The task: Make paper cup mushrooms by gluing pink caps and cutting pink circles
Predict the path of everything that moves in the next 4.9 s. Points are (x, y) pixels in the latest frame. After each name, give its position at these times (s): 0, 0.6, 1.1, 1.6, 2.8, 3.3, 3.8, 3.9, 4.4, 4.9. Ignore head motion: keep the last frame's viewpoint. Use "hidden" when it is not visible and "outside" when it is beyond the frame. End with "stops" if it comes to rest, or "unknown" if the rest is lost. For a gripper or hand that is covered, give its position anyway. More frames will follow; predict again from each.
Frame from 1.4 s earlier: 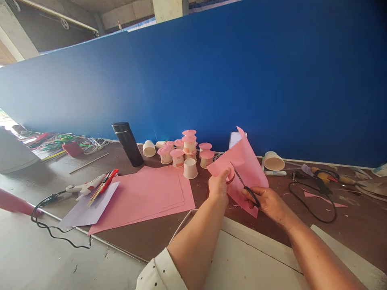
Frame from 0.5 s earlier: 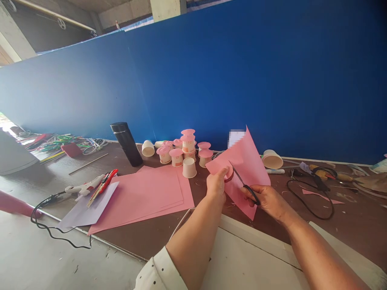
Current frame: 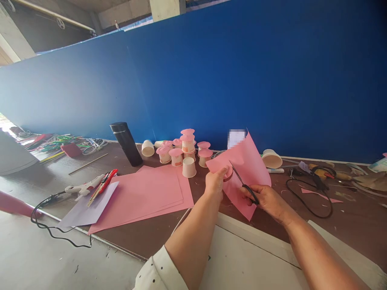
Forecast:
pink paper sheet: (248, 168) (256, 170) (254, 171) (253, 171) (254, 172) stops

